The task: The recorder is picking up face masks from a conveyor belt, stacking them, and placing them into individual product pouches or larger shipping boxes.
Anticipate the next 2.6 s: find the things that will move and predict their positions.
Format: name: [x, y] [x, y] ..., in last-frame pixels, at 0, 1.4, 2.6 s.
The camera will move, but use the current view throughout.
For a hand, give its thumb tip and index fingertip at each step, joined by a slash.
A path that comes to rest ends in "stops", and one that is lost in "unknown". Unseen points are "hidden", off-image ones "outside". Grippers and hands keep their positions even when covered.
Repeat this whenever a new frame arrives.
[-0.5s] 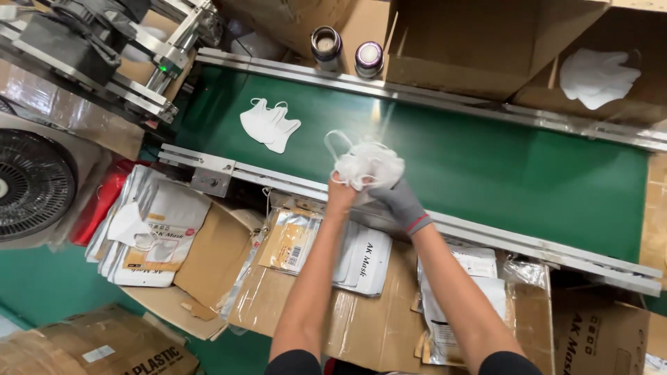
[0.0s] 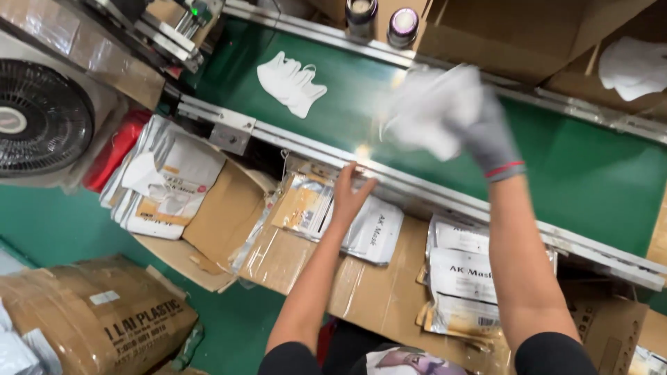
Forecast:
stack of white face masks: [436, 109] [415, 198] hidden
white and orange mask pouch: [339, 218] [329, 220] [386, 205]
left hand: [373, 181]/[361, 166] [351, 214]/[348, 207] [392, 214]/[411, 204]
right hand: [433, 128]/[438, 105] [417, 205]/[417, 190] [414, 194]/[407, 181]

